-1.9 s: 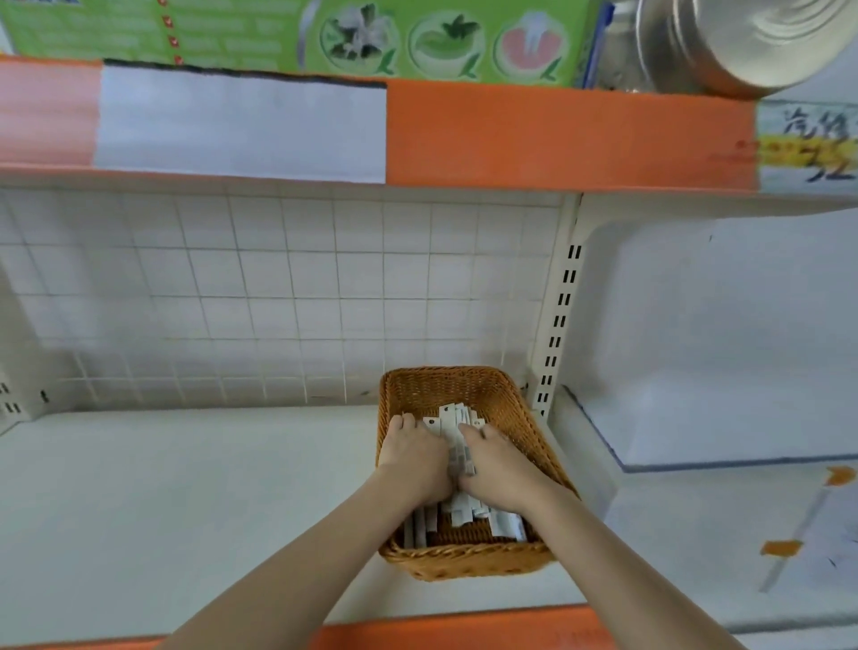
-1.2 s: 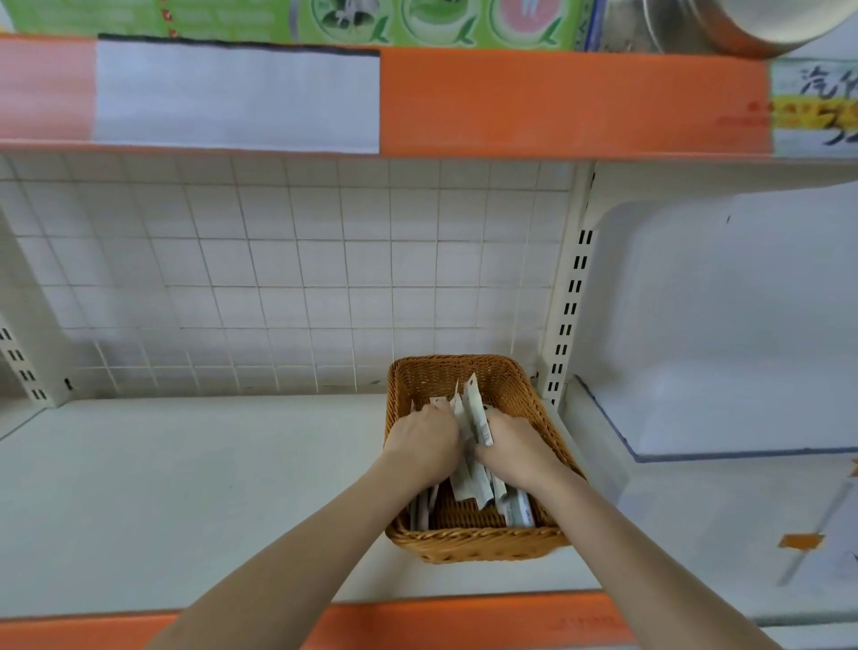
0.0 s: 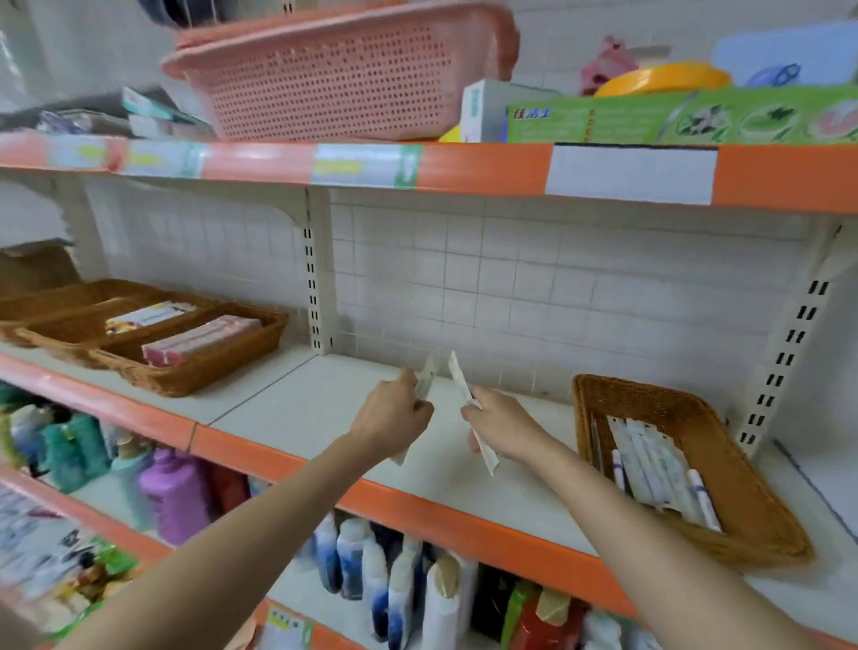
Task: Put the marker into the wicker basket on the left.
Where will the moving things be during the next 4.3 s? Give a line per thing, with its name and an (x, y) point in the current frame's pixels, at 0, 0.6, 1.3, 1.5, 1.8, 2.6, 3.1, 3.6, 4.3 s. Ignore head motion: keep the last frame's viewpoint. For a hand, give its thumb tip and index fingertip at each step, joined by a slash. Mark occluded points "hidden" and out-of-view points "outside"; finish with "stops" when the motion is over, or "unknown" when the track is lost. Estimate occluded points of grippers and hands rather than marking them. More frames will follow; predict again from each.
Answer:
marker in white packet: (417, 402) (237, 383) (188, 337) (172, 327) (121, 318) (64, 295) (68, 307) (80, 312) hidden
marker in white packet: (472, 411) (264, 409) (220, 326) (203, 327) (154, 320) (110, 296) (103, 296) (88, 314) hidden
left hand: (420, 397)/(411, 391) (224, 388)/(235, 381) (191, 328)/(198, 321) (174, 323)/(179, 319) (119, 314)/(124, 311) (64, 291)/(72, 293) (67, 306)/(70, 309) (83, 309)/(94, 298) (52, 314)/(82, 306)
right hand: (467, 407)/(461, 409) (259, 396)/(249, 404) (204, 326)/(214, 330) (179, 327)/(200, 320) (136, 316)/(155, 316) (89, 297)/(117, 289) (96, 291)/(113, 283) (82, 306)/(95, 310) (13, 322)/(65, 309)

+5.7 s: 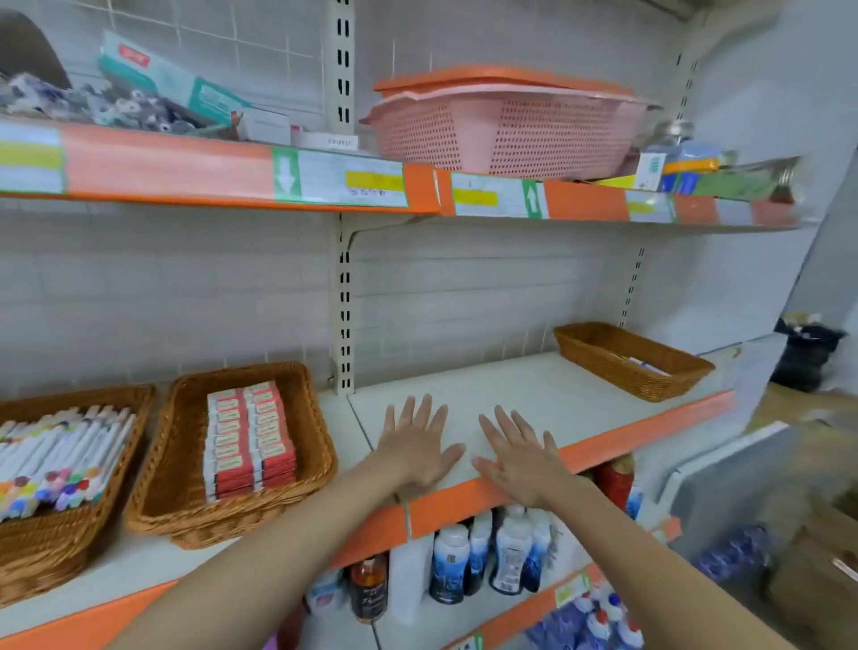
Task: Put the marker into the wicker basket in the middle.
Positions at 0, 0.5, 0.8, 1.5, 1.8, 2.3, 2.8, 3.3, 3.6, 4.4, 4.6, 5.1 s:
marker in white packet: hidden hidden hidden hidden hidden hidden (621, 355) (614, 336) (627, 335) (517, 412) (470, 427) (342, 411)
marker in white packet: hidden hidden hidden hidden hidden hidden (634, 362) (642, 352) (641, 346) (551, 394) (509, 411) (378, 387)
left hand: (461, 441)/(443, 399) (556, 415)/(532, 387) (625, 396)/(594, 372) (646, 351)/(621, 337) (633, 351)/(604, 334) (624, 359)/(600, 347) (621, 355)/(610, 342) (612, 340)/(611, 330) (630, 332)/(626, 327) (524, 396)/(505, 385) (480, 420)/(459, 404) (348, 395)/(327, 374)
right hand: (473, 453)/(483, 410) (568, 422)/(575, 396) (642, 395)/(644, 371) (657, 352)/(649, 337) (632, 349)/(620, 339) (628, 358)/(615, 351) (629, 349)/(612, 335) (631, 337)/(623, 321) (636, 336)/(620, 319) (545, 379)/(516, 368) (500, 397)/(467, 381) (372, 397)/(348, 382)

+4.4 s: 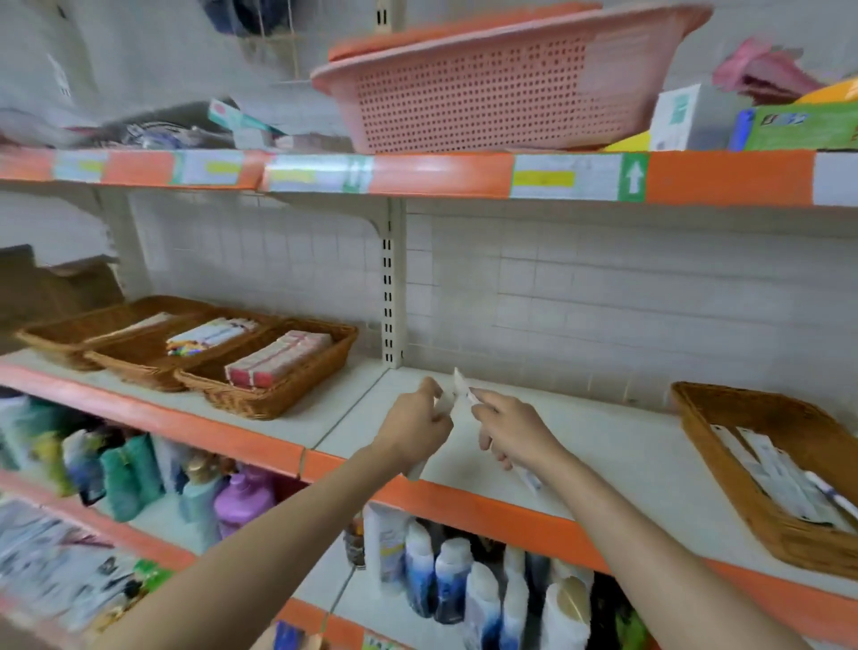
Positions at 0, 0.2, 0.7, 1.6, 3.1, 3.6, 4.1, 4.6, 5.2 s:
marker in white packet: (432, 426) (365, 414) (302, 361) (184, 331) (137, 331) hidden hidden hidden hidden
marker in white packet: (493, 429) (420, 420) (341, 354) (219, 337) (147, 334) hidden hidden hidden hidden
left hand: (443, 413)/(439, 395) (374, 411)/(372, 390) (308, 350)/(307, 331) (186, 327)/(191, 311) (137, 331)/(141, 326) (127, 321)/(145, 304) (126, 347)/(157, 331) (195, 384)/(233, 358) (410, 421)/(435, 389)
right hand: (481, 405)/(463, 382) (403, 398)/(393, 373) (325, 359)/(321, 342) (208, 319)/(210, 325) (146, 330)/(153, 333) (109, 328)/(152, 310) (125, 355)/(177, 338) (201, 393)/(253, 374) (413, 430)/(463, 414)

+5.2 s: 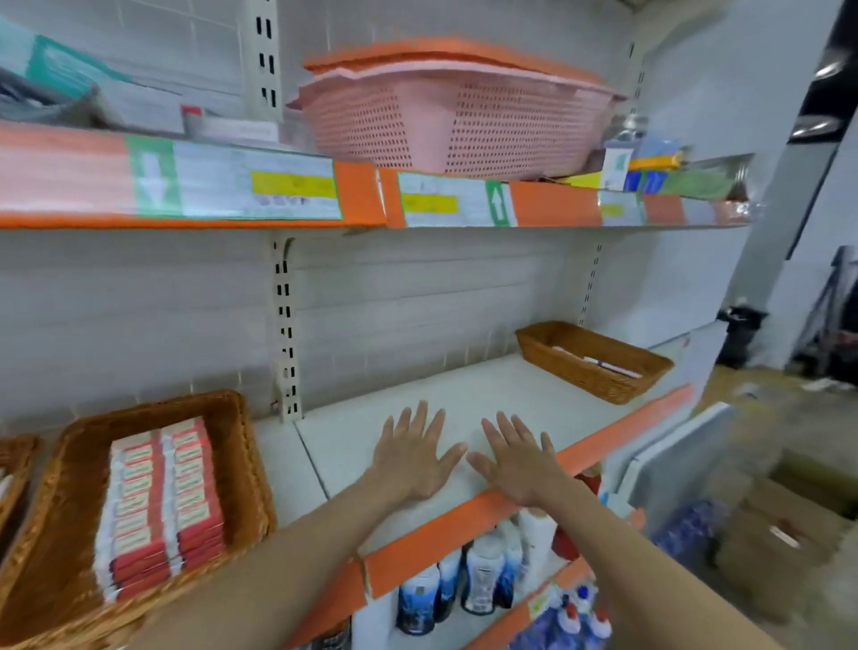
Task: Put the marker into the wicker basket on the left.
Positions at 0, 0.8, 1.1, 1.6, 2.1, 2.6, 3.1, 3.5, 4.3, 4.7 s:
marker in white packet: hidden hidden hidden hidden hidden (582, 339) (570, 336) (540, 361) (343, 482) (226, 447)
marker in white packet: hidden hidden hidden hidden hidden (598, 355) (593, 341) (568, 362) (391, 467) (289, 434)
left hand: (462, 445)/(440, 406) (630, 392)/(600, 367) (618, 366)/(595, 349) (592, 355)/(574, 351) (590, 366)/(563, 354) (584, 341)/(577, 336) (573, 333)/(563, 330) (544, 371)/(534, 367) (340, 490)/(340, 494) (234, 443)/(215, 449)
right hand: (469, 450)/(485, 413) (638, 396)/(634, 372) (629, 367)/(624, 350) (599, 359)/(590, 356) (594, 372)/(579, 358) (596, 349)/(589, 349) (592, 336)/(585, 333) (569, 355)/(553, 348) (386, 465)/(371, 450) (279, 428)/(268, 417)

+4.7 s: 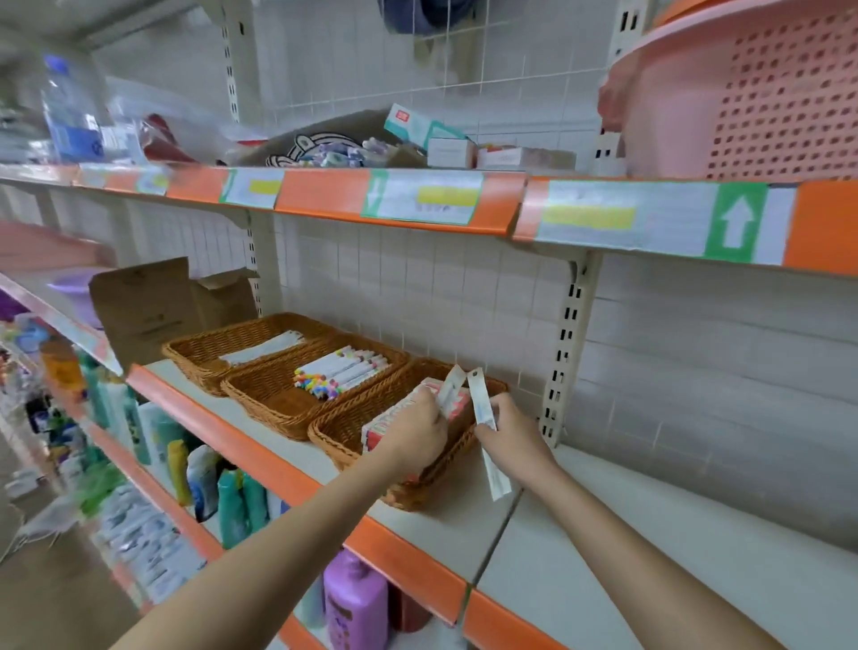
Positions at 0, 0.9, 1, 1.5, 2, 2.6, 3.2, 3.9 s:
marker in white packet: (440, 409) (243, 343) (236, 341) (243, 335) (259, 339) (261, 352) hidden hidden
marker in white packet: (488, 433) (280, 357) (272, 354) (288, 340) (288, 338) (274, 357) hidden hidden
left hand: (442, 408)/(436, 406) (245, 341)/(240, 344) (236, 341)/(233, 342) (246, 332)/(242, 331) (266, 342)/(261, 333) (265, 344)/(277, 338) (265, 371)/(291, 353) (354, 496)/(394, 443)
right hand: (480, 421)/(483, 409) (260, 354)/(280, 341) (251, 350)/(272, 337) (275, 336)/(288, 339) (287, 330)/(293, 334) (274, 344)/(290, 337) (242, 385)/(288, 370) (331, 513)/(402, 485)

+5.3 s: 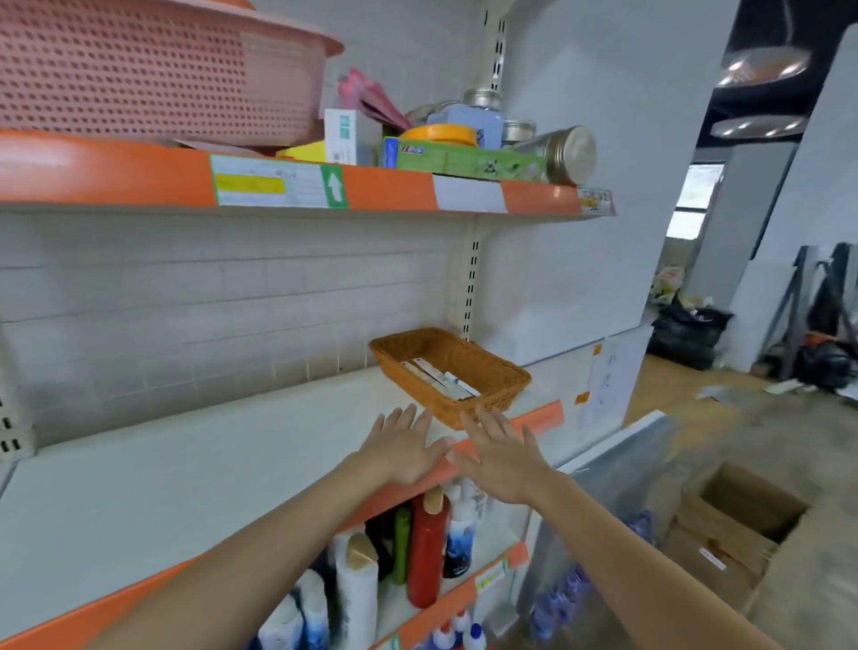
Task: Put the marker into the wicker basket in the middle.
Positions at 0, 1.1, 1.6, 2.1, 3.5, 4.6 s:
marker in white packet: (429, 379) (429, 379) (429, 379) (436, 366) (144, 482) outside
marker in white packet: (442, 378) (442, 378) (442, 378) (447, 363) (188, 465) outside
left hand: (450, 436)/(429, 402) (442, 358)/(416, 344) (433, 374)/(408, 370) (435, 361)/(422, 356) (141, 469)/(118, 468) outside
right hand: (450, 449)/(463, 407) (441, 363)/(434, 345) (444, 373)/(439, 369) (442, 361)/(434, 350) (178, 469)/(164, 442) outside

